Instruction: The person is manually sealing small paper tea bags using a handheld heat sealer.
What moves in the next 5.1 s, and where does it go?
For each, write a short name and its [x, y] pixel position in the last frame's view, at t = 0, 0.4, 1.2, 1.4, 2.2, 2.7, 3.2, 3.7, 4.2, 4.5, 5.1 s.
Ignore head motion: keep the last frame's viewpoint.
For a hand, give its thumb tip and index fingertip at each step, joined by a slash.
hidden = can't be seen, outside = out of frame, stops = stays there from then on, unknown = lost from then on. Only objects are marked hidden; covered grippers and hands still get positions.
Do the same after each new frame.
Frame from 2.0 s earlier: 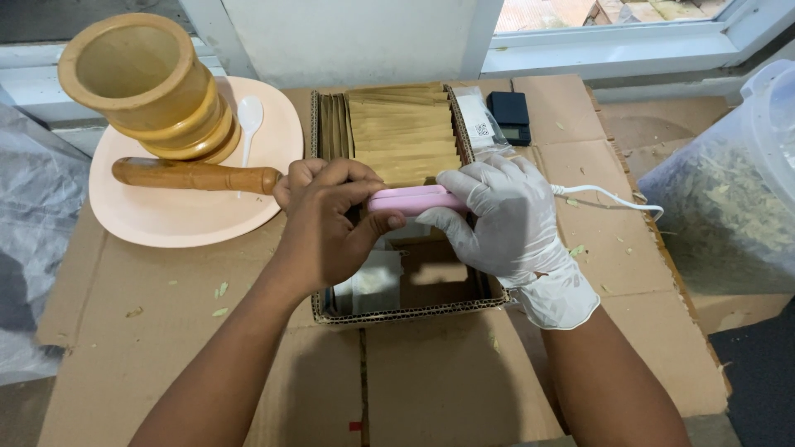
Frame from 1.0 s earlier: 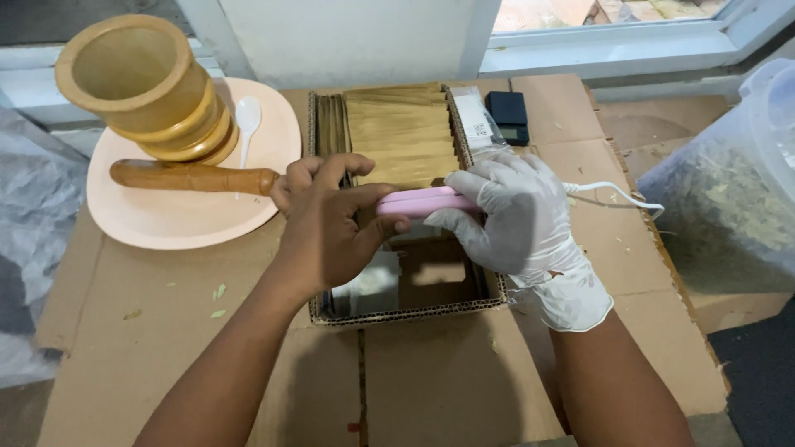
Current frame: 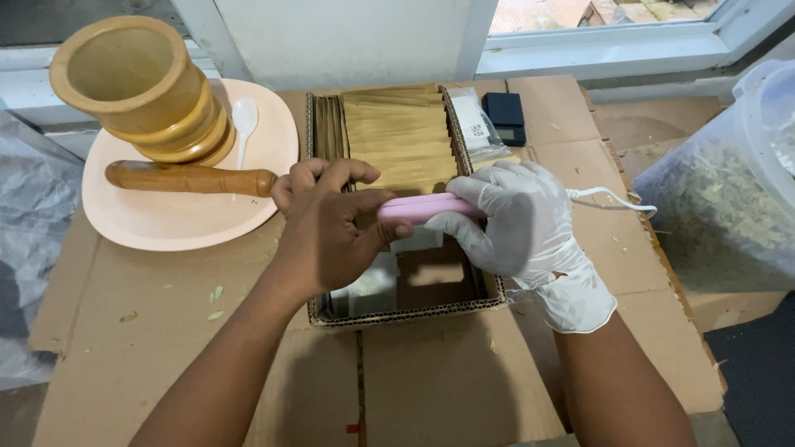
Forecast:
pink handheld heat sealer: [460, 206] [467, 198] [469, 195] [476, 191] [580, 197] [584, 209] [573, 199] [606, 222] stops
brown paper envelope: hidden hidden hidden hidden [519, 216] [519, 216] [519, 216] [519, 216] [519, 216] [519, 216] [515, 190]
left hand: [410, 224]/[405, 202] [403, 216]/[389, 197] [413, 221]/[390, 181] [414, 225]/[394, 169] [530, 184]/[535, 148] [550, 191]/[558, 174] [545, 193]/[538, 153] [507, 198]/[518, 163] [499, 197]/[511, 153] [510, 170]/[523, 149] [518, 147]/[512, 153]
right hand: [429, 215]/[451, 190] [435, 207]/[461, 185] [439, 215]/[460, 169] [448, 214]/[468, 162] [559, 213]/[581, 194] [587, 210]/[622, 205] [558, 208]/[572, 202] [521, 238]/[536, 221] [521, 238]/[537, 217] [524, 241]/[541, 213] [522, 240]/[538, 203]

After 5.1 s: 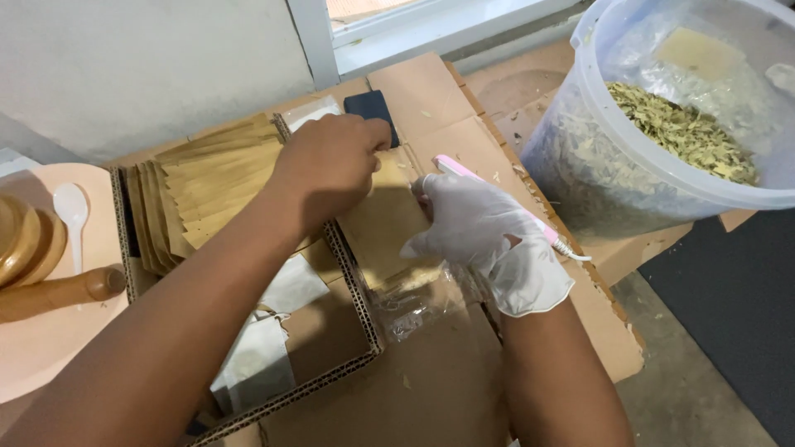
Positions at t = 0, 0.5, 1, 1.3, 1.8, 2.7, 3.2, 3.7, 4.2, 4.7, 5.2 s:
brown paper envelope: [380, 209] [369, 175] [247, 278] [239, 296] [230, 277] [229, 279] [210, 290] [185, 299] [194, 299] [206, 285] [201, 280]
left hand: [374, 158]/[373, 165] [328, 118]/[332, 118] [239, 321]/[176, 203] [310, 320]/[266, 243] [279, 288]/[239, 234] [265, 284]/[231, 256] [274, 294]/[221, 242] [278, 294]/[200, 249] [296, 295]/[208, 242] [276, 284]/[197, 216] [271, 292]/[195, 224]
right hand: [399, 263]/[415, 211] [383, 198]/[377, 166] [275, 251]/[277, 191] [266, 261]/[260, 225] [281, 258]/[258, 206] [277, 249]/[258, 225] [261, 269]/[220, 224] [250, 262]/[216, 253] [247, 279]/[234, 186] [214, 309]/[240, 185] [207, 298]/[227, 168]

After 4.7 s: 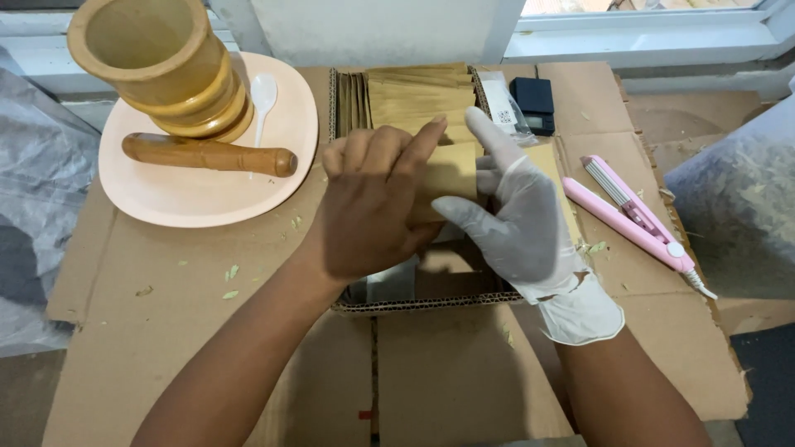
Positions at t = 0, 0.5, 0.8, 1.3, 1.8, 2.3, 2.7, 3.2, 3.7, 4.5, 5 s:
brown paper envelope: [429, 184] [436, 176] [445, 182] [433, 178] [424, 178] [409, 169] [409, 171] [412, 172] [411, 170] [414, 171] [419, 176]
white filled tea bag with string: hidden hidden hidden hidden hidden [438, 226] [438, 226] [438, 226] [448, 216] [501, 144] [494, 139]
left hand: [448, 212]/[436, 126] [463, 212]/[421, 134] [474, 227]/[436, 130] [444, 223]/[438, 129] [453, 220]/[425, 129] [406, 217]/[403, 123] [425, 225]/[411, 120] [431, 213]/[413, 129] [431, 205]/[408, 127] [438, 212]/[413, 127] [440, 221]/[415, 128]
right hand: [436, 204]/[477, 112] [451, 190]/[476, 94] [453, 185]/[476, 100] [433, 201]/[493, 89] [436, 198]/[489, 87] [431, 214]/[460, 174] [429, 215]/[457, 175] [470, 178]/[464, 164] [466, 195]/[461, 184] [546, 126]/[558, 130] [494, 164]/[536, 103]

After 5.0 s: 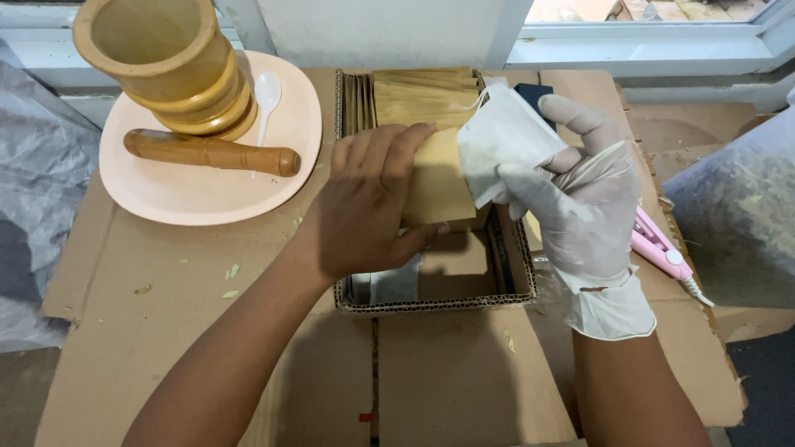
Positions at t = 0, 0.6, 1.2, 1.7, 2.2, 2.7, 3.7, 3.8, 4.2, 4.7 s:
white filled tea bag with string: [507, 144] [482, 161] [463, 172] [469, 170] [461, 172] [448, 163] hidden hidden hidden hidden
left hand: [448, 224]/[426, 132] [455, 239]/[415, 148] [450, 242]/[406, 150] [449, 241]/[407, 152] [443, 244]/[408, 149] [449, 244]/[409, 148] [459, 239]/[408, 148] [457, 239]/[408, 148] [447, 237]/[410, 144] [435, 228]/[408, 144]
right hand: [504, 169]/[546, 109] [474, 186]/[509, 112] [452, 194]/[499, 103] [477, 174]/[488, 137] [474, 175]/[494, 139] [455, 188]/[460, 169] [449, 192]/[500, 114] [448, 194]/[491, 120] [434, 203]/[475, 124] [426, 226]/[450, 170]

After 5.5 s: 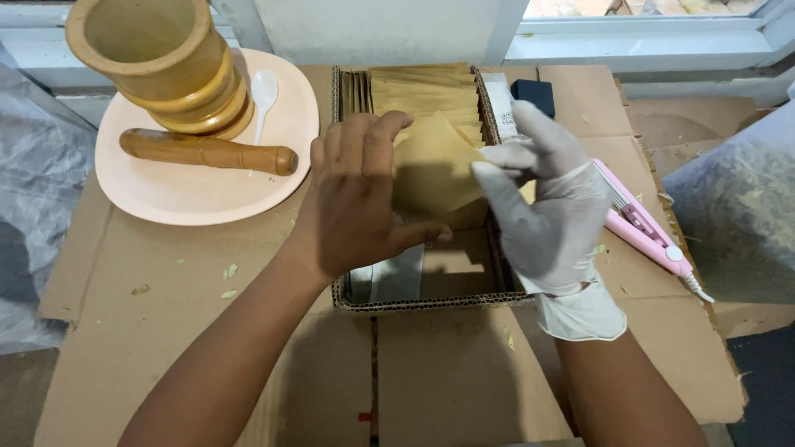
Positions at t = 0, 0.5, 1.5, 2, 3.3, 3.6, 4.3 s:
brown paper envelope: [435, 168] [455, 205] [448, 202] stops
left hand: [461, 236]/[404, 122] [430, 197]/[449, 165] [443, 206]/[439, 193] [444, 199]/[413, 190] [420, 178]/[417, 170] [418, 173]/[420, 166] [422, 188]/[419, 168]
right hand: [481, 162]/[522, 106] [485, 178]/[490, 140] [475, 185]/[476, 145] [476, 181]/[479, 141] [471, 180]/[474, 150] [475, 180]/[476, 151] [475, 176]/[480, 145]

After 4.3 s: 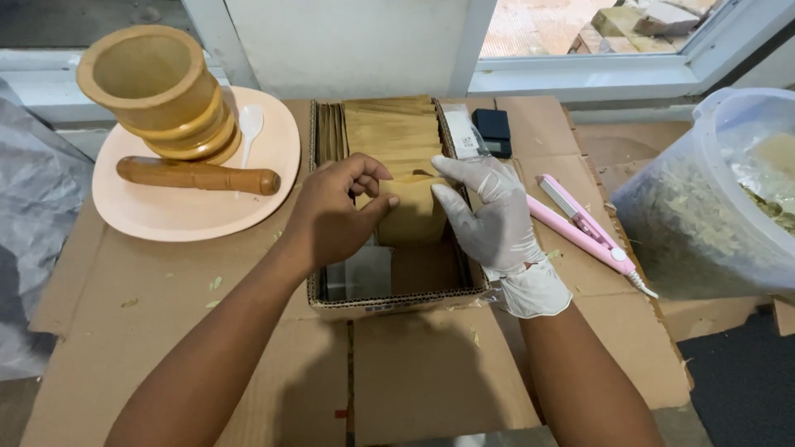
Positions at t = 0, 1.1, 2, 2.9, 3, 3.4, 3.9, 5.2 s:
pink handheld heat sealer: [579, 227] [579, 227] [579, 227] [592, 193] [587, 187] [558, 150] [453, 173] [439, 188]
brown paper envelope: [411, 211] [407, 212] hidden [388, 198] [388, 198] [398, 206] [412, 217] [411, 218]
left hand: [388, 198]/[386, 180] [382, 194]/[381, 180] [488, 245]/[501, 163] [567, 256]/[573, 180] [562, 253]/[575, 170] [514, 201]/[503, 72] [397, 229]/[380, 193] [403, 218]/[381, 215]
right hand: [434, 186]/[436, 159] [423, 202]/[423, 164] [501, 209]/[493, 157] [563, 212]/[578, 190] [561, 207]/[573, 190] [521, 167]/[540, 120] [426, 195]/[435, 149] [412, 200]/[424, 177]

